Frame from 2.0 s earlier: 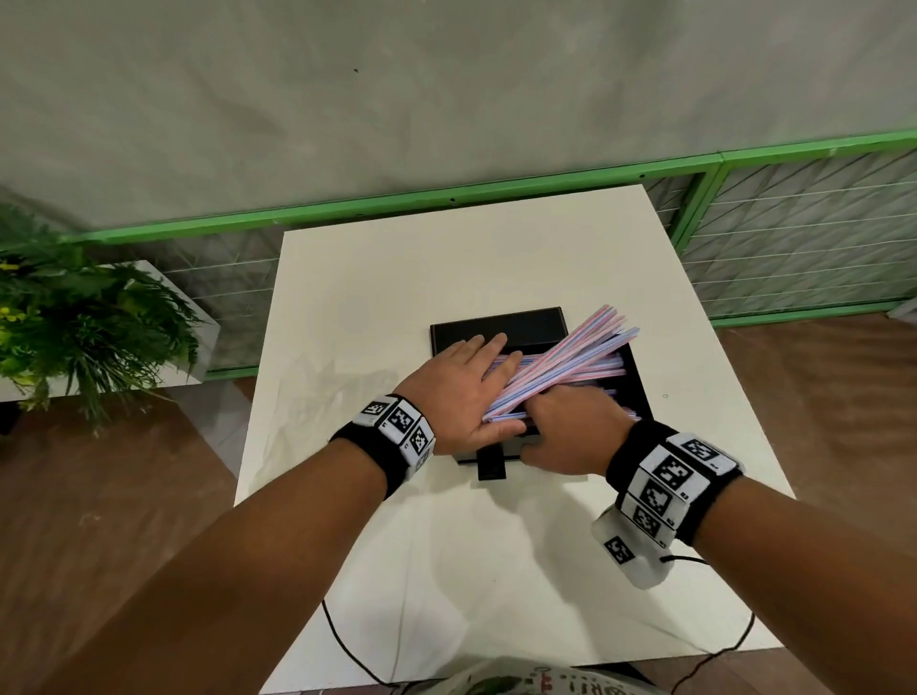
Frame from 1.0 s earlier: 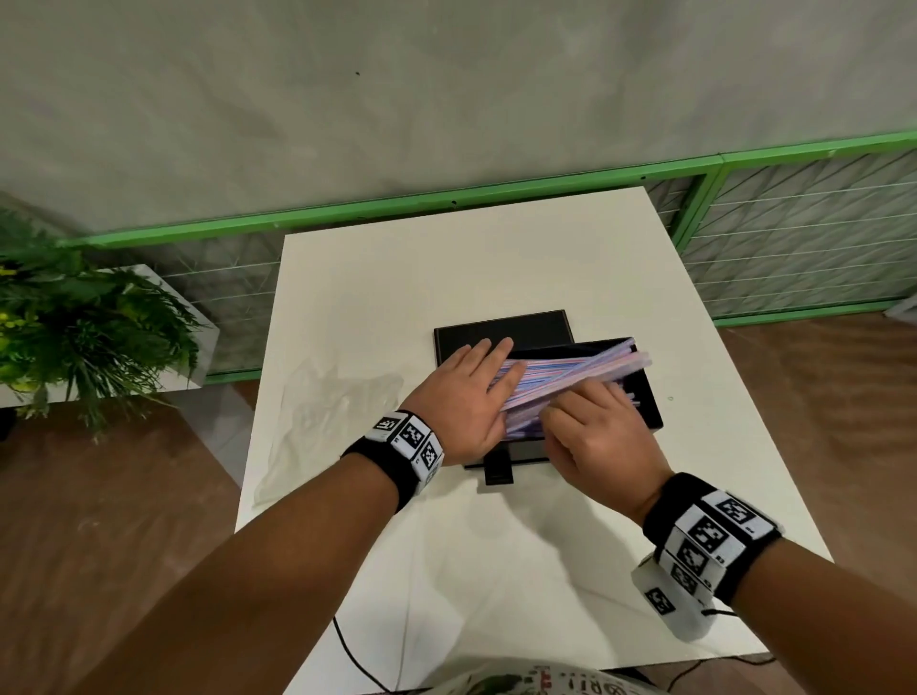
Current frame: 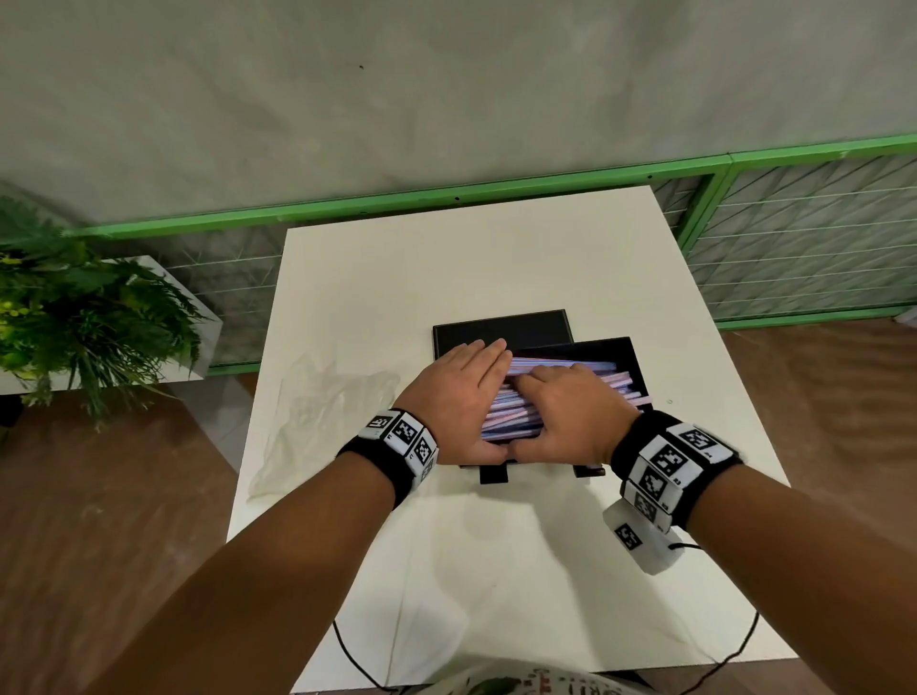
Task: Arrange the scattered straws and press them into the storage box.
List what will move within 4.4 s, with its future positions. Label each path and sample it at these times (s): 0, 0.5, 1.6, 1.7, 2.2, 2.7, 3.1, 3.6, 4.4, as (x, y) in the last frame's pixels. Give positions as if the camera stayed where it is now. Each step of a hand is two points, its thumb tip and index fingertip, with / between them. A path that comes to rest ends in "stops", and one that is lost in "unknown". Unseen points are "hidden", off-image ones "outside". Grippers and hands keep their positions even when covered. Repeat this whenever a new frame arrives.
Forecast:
bundle of pink and blue striped straws: (552, 393) (540, 389) (531, 391) (541, 386) (553, 377) (548, 376) (547, 377) (541, 382) (535, 385)
left hand: (512, 446)/(500, 357) (511, 446)/(499, 359) (492, 403)/(498, 357) (496, 399)/(500, 347) (510, 451)/(501, 357) (513, 449)/(500, 360) (509, 452)/(497, 365) (508, 451)/(494, 367) (512, 450)/(488, 381)
right hand: (505, 447)/(523, 404) (535, 446)/(513, 398) (530, 425)/(532, 385) (548, 436)/(550, 421) (530, 464)/(531, 433) (517, 447)/(529, 434) (519, 449)/(523, 431) (515, 449)/(519, 425) (518, 434)/(530, 403)

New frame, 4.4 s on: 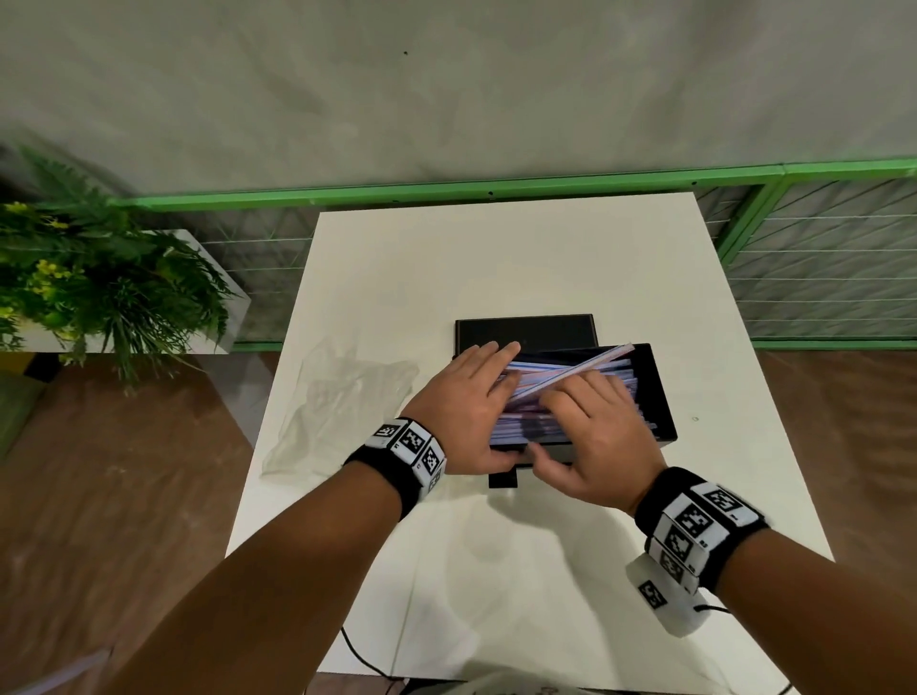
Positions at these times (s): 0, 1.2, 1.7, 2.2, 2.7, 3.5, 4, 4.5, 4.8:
left hand: (526, 454)/(507, 381) (521, 455)/(512, 349) (520, 454)/(512, 350) (520, 455)/(512, 351) (529, 454)/(500, 333) (494, 455)/(473, 340) stops
right hand: (534, 438)/(550, 407) (514, 425)/(548, 410) (514, 423)/(542, 406) (506, 423)/(533, 407) (534, 430)/(551, 416) (528, 467)/(537, 438) (506, 442)/(530, 417) (521, 492)/(539, 455) (503, 476)/(529, 445)

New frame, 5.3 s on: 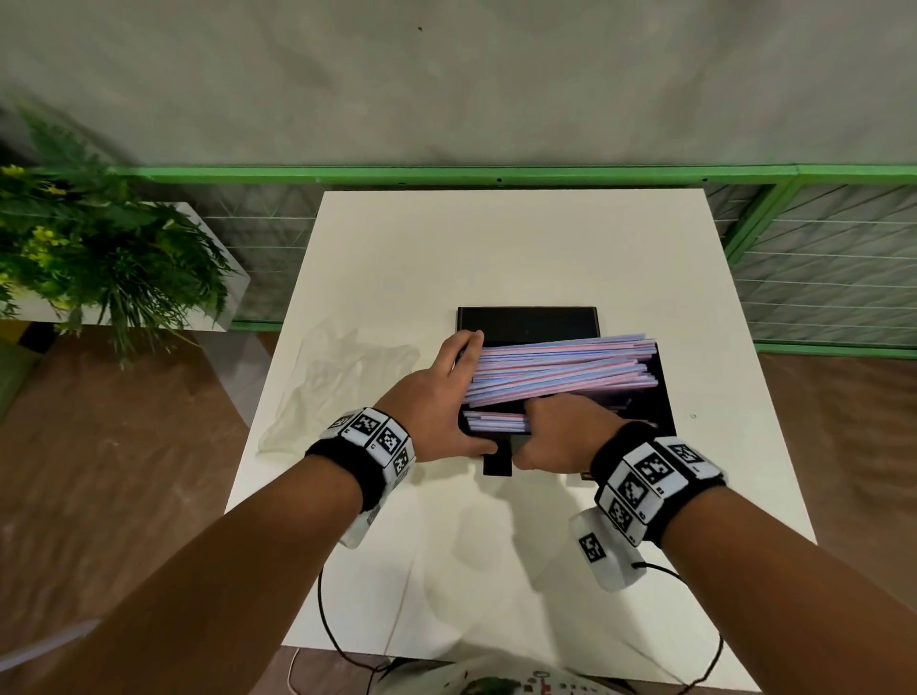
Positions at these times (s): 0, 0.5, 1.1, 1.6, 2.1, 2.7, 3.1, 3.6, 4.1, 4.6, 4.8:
bundle of pink and blue striped straws: (559, 374) (556, 379) (553, 381) (552, 384) (562, 372) (560, 370) (557, 377) (554, 383) (557, 387) stops
right hand: (511, 458)/(523, 433) (511, 450)/(529, 440) (518, 442)/(518, 404) (546, 451)/(539, 430) (525, 469)/(538, 441) (520, 462)/(532, 452) (515, 453)/(527, 439) (536, 448)/(534, 427) (504, 447)/(527, 397) (502, 437)/(519, 390) (530, 417)/(543, 369)

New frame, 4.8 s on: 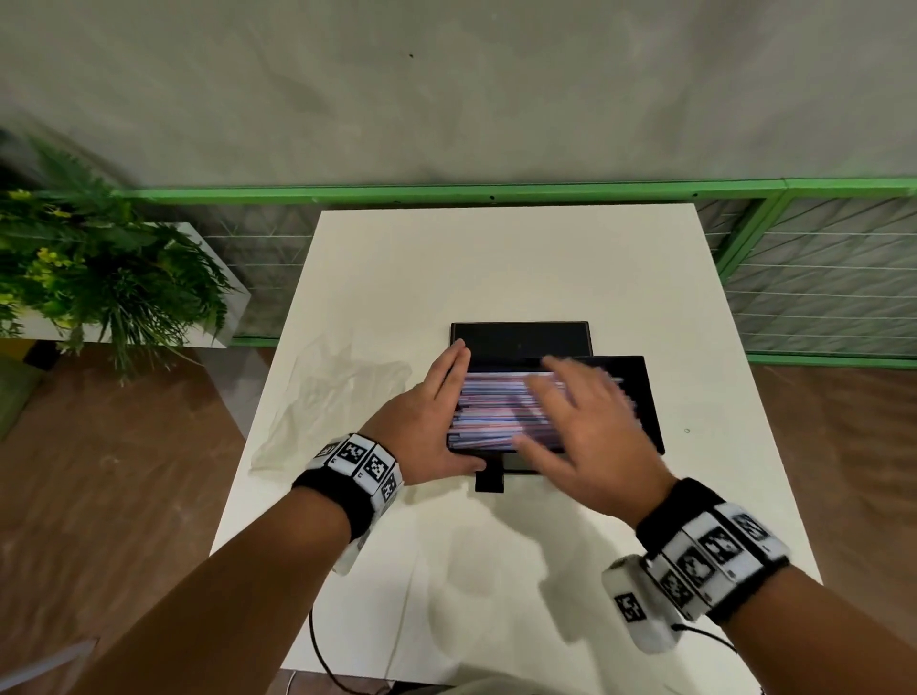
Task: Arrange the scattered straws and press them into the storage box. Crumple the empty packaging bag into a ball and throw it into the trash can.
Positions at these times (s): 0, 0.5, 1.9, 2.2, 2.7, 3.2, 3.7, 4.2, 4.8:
bundle of pink and blue striped straws: (539, 407) (523, 389) (547, 407) (523, 429) (518, 412) (522, 380) stops
black storage box: (553, 414) (536, 396) (556, 414) (523, 437) (527, 418) (529, 386) stops
clear plastic packaging bag: (328, 403) (328, 403) (328, 403) (328, 403) (328, 403) (328, 403) (328, 403) (379, 479) (228, 474)
left hand: (487, 463)/(469, 348) (416, 335)/(467, 345) (436, 358)/(468, 364) (428, 381)/(456, 384) (434, 375)/(465, 376) (439, 338)/(471, 344) (380, 417)/(337, 369) (353, 520)/(380, 488) (226, 465)/(209, 431)
right hand: (516, 434)/(531, 385) (630, 419)/(607, 401) (648, 394)/(640, 431) (635, 433)/(636, 470) (625, 414)/(621, 443) (622, 378)/(621, 407) (632, 374)/(649, 363) (401, 537)/(377, 459) (204, 451)/(165, 447)

